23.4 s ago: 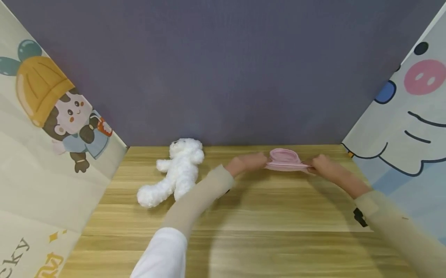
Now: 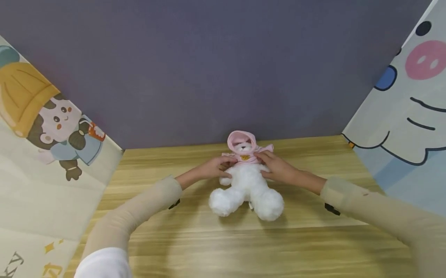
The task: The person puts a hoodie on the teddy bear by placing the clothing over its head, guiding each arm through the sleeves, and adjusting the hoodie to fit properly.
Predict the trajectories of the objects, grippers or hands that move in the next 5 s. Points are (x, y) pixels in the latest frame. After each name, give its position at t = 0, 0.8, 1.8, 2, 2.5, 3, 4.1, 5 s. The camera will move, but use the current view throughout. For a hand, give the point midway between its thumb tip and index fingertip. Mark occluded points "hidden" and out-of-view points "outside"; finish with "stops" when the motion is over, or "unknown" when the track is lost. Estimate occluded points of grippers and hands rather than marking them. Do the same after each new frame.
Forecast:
pink toy hoodie: (245, 154) (244, 155) (245, 153) (247, 153) (247, 154) (247, 159) (243, 160) (237, 148)
left hand: (237, 169) (237, 177) (237, 173) (237, 174) (242, 169) (243, 176) (236, 174) (264, 165)
right hand: (261, 164) (259, 168) (261, 166) (263, 168) (258, 168) (258, 175) (257, 170) (267, 165)

